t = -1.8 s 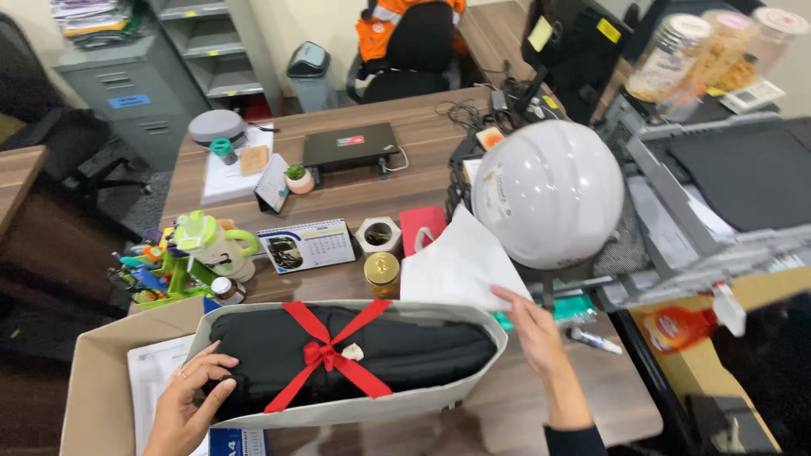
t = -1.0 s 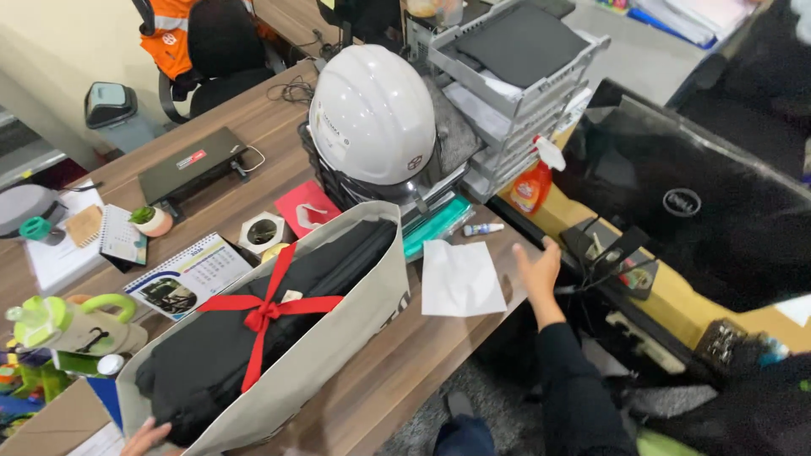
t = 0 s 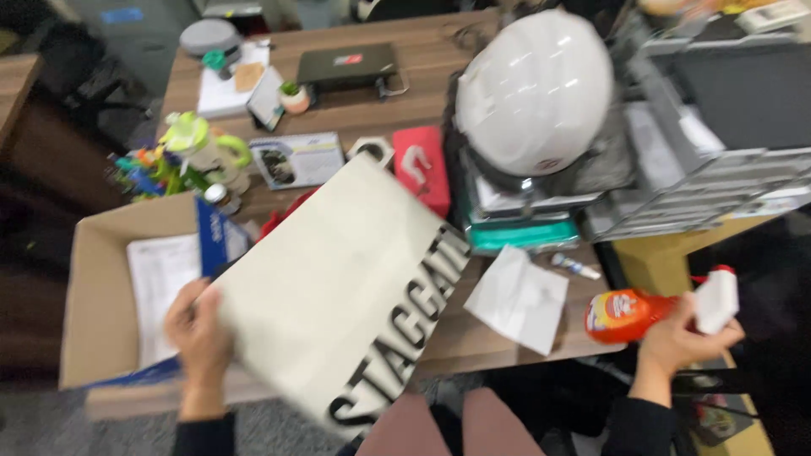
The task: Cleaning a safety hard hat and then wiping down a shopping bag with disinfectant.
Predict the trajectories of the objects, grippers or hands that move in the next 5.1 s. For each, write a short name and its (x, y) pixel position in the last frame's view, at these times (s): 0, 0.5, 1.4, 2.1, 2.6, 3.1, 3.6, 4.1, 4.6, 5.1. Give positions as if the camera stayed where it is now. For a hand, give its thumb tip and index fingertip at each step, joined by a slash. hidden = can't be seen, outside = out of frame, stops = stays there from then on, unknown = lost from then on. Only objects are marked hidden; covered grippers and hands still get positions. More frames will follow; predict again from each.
cream STACCATO shopping bag with red ribbon: (340, 289) (326, 292) (311, 315) (304, 291) (289, 272) (299, 274) (339, 269) (349, 256) (355, 257) (330, 249)
white tissue: (520, 299) (520, 299) (520, 299) (520, 299) (520, 299) (520, 299) (520, 299) (520, 299) (494, 317) (468, 240)
orange spray bottle: (646, 314) (400, 427) outside (404, 415) (345, 432) (444, 432) (584, 350) (610, 324) stops
left hand: (211, 290)/(211, 288) (245, 301)/(241, 309) (238, 320)/(231, 329) (241, 291)/(234, 296) (240, 299)/(220, 303) (238, 308)/(220, 309) (254, 295)/(247, 290) (256, 291)/(250, 289) (263, 286)/(258, 283) (256, 285)/(244, 288)
right hand: (681, 306)/(708, 313) (401, 376)/(414, 343) (359, 430)/(369, 413) (406, 343)/(423, 327) (362, 381)/(378, 359) (457, 377)/(484, 378) (595, 324)/(642, 318) (596, 325)/(636, 353) (492, 330)/(501, 324) (444, 260)/(453, 246)

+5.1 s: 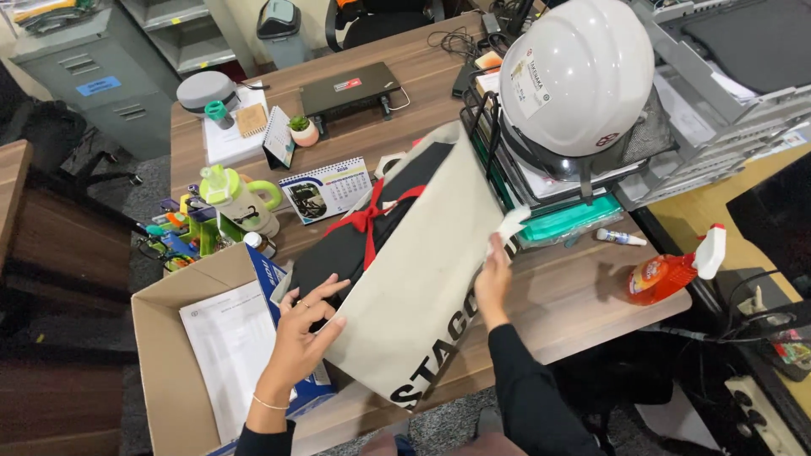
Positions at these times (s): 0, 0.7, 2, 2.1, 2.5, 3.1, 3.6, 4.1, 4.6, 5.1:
cream STACCATO shopping bag with red ribbon: (403, 269) (401, 259) (404, 252) (408, 253) (401, 261) (402, 271) (402, 277) (401, 273) (417, 288) (420, 280)
white tissue: (509, 228) (436, 272) (404, 251) (370, 311) (470, 157) (466, 174) (452, 208) (372, 366) (410, 382) (434, 327)
left hand: (344, 322)/(333, 328) (339, 316)/(326, 323) (351, 318)/(334, 327) (351, 318)/(338, 329) (354, 325)/(340, 333) (363, 336)/(345, 342) (365, 334)/(349, 340) (349, 327)/(350, 334) (365, 349)/(344, 354) (355, 338)/(339, 342)
right hand: (492, 252)/(496, 238) (435, 309)/(426, 294) (416, 283)/(406, 276) (375, 337)/(365, 326) (469, 183)/(461, 173) (461, 200)/(457, 198) (450, 241)/(441, 224) (388, 388)/(374, 375) (404, 399)/(396, 391) (428, 355)/(426, 349)

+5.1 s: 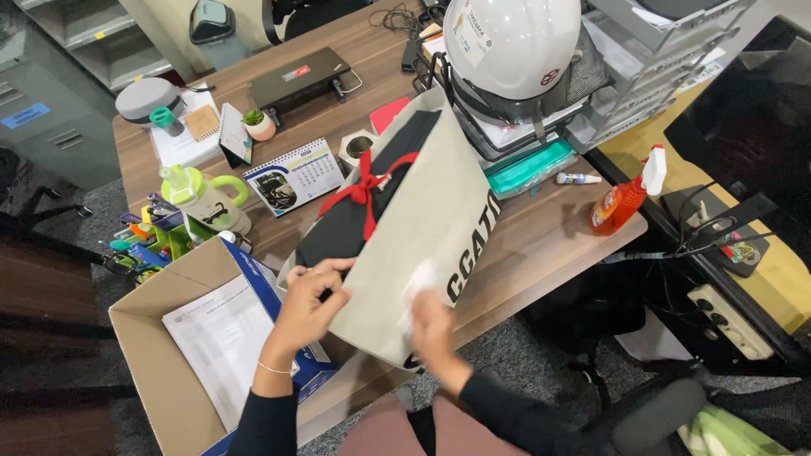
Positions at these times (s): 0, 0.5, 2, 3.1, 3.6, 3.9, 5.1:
white tissue: (419, 281) (451, 236) (305, 319) (387, 329) (432, 207) (445, 274) (470, 168)
left hand: (347, 295)/(332, 301) (357, 272)/(331, 242) (334, 266)/(319, 238) (337, 268)/(323, 238) (338, 272)/(323, 243) (341, 272)/(325, 240) (349, 276)/(333, 248)
right hand: (418, 310)/(415, 305) (448, 254)/(444, 252) (340, 335)/(324, 325) (397, 343)/(387, 333) (443, 225)/(438, 222) (451, 282)/(447, 276) (476, 186)/(469, 176)

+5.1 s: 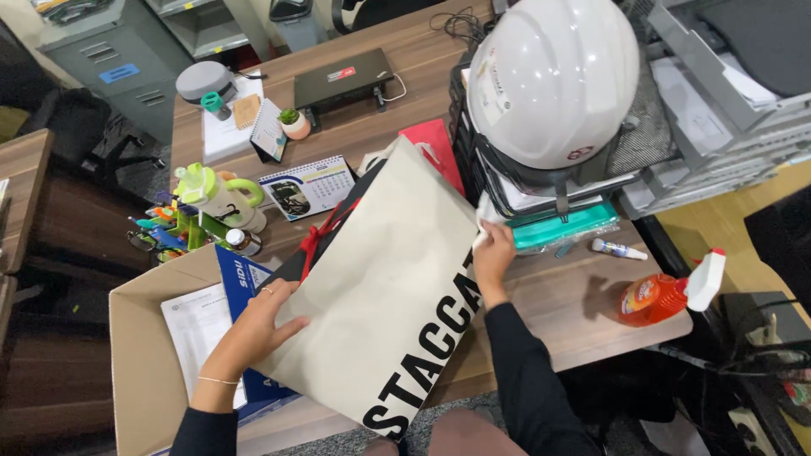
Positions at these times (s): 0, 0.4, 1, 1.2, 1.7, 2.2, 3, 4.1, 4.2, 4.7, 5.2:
cream STACCATO shopping bag with red ribbon: (374, 285) (377, 282) (382, 285) (374, 290) (371, 292) (365, 292) (370, 288) (364, 286) (352, 284) (357, 290) (373, 296)
white tissue: (485, 215) (481, 271) (500, 249) (460, 190) (427, 158) (422, 178) (405, 329) (263, 371) (260, 374) (412, 409) (428, 406)
left hand: (307, 323)/(300, 287) (307, 323)/(299, 288) (312, 327)/(307, 289) (316, 336)/(313, 298) (326, 342)/(328, 305) (325, 337)/(326, 299) (322, 325)/(324, 297) (311, 308)/(316, 284) (305, 305)/(310, 279) (238, 385)/(233, 352) outside/(278, 454)
right hand: (488, 236)/(482, 224) (482, 292)/(476, 276) (492, 263)/(494, 252) (458, 204)/(456, 193) (432, 179)/(423, 175) (422, 205)/(412, 194) (414, 340)/(408, 335) (283, 381)/(271, 377) (279, 386)/(266, 381) (411, 422)/(406, 414) (420, 411)/(419, 403)

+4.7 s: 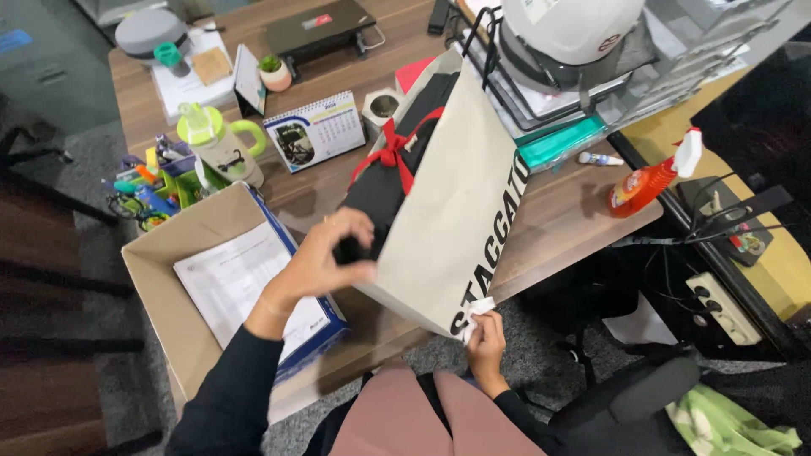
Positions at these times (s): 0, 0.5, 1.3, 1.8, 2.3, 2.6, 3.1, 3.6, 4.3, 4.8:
cream STACCATO shopping bag with red ribbon: (437, 196) (445, 204) (437, 230) (459, 226) (472, 236) (468, 224) (471, 231) (468, 232) (457, 214) (456, 205)
white tissue: (479, 312) (484, 313) (527, 369) (541, 316) (511, 335) (515, 337) (530, 321) (469, 324) (477, 331) (505, 332)
left hand: (377, 274)/(363, 247) (437, 339)/(422, 331) (503, 313)/(496, 311) (540, 292)/(539, 326) (558, 302)/(561, 323) (551, 283)/(562, 313) (545, 328)/(535, 316) (551, 324)/(546, 294) (549, 305)/(544, 292) (537, 265)/(554, 301)
right hand: (480, 323)/(476, 316) (477, 320)/(474, 313) (527, 375)/(536, 361) (525, 328)/(538, 312) (502, 336)/(506, 329) (499, 347)/(512, 336) (498, 331)/(512, 321) (462, 322)/(470, 316) (465, 335)/(476, 327) (489, 339)/(497, 333)

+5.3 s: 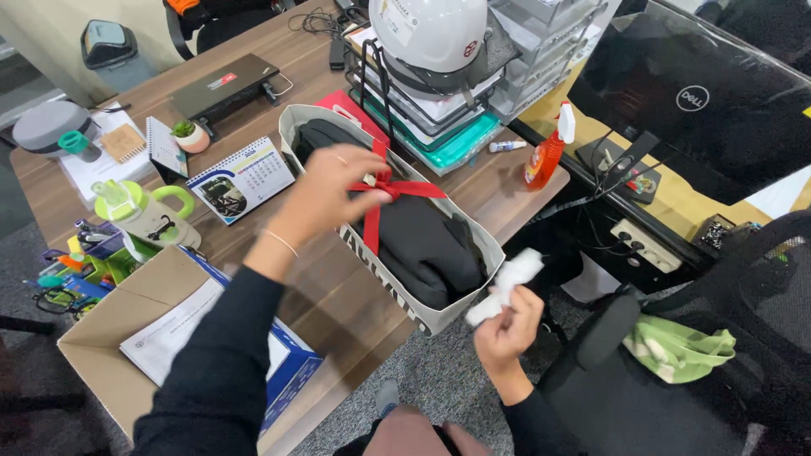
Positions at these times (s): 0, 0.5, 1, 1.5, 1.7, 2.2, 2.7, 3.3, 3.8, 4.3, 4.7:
cream STACCATO shopping bag with red ribbon: (393, 222) (396, 217) (406, 204) (398, 195) (406, 190) (417, 190) (416, 202) (416, 223) (418, 235) (423, 214) (418, 204)
white tissue: (507, 284) (520, 207) (584, 178) (559, 195) (562, 184) (558, 167) (509, 251) (419, 377) (448, 371) (533, 220) (540, 182)
orange spray bottle: (547, 156) (547, 156) (547, 156) (547, 156) (550, 154) (556, 162) (494, 250) (414, 378) (450, 375) (542, 215) (549, 172)
left hand: (388, 199)/(382, 171) (340, 224)/(330, 216) (376, 239)/(367, 242) (374, 219)/(364, 225) (375, 224)/(370, 228) (374, 224)/(371, 232) (384, 226)/(377, 233) (373, 218)/(365, 229) (374, 222)/(367, 224) (366, 214)/(357, 212) (356, 218)/(349, 225)
right hand: (509, 301)/(518, 287) (529, 228)/(528, 214) (583, 188)/(589, 178) (587, 183)/(584, 174) (568, 156)/(587, 147) (549, 145)/(561, 121) (486, 218)/(487, 201) (396, 337)/(398, 321) (433, 329)/(443, 323) (533, 186)/(556, 178) (539, 153)/(565, 136)

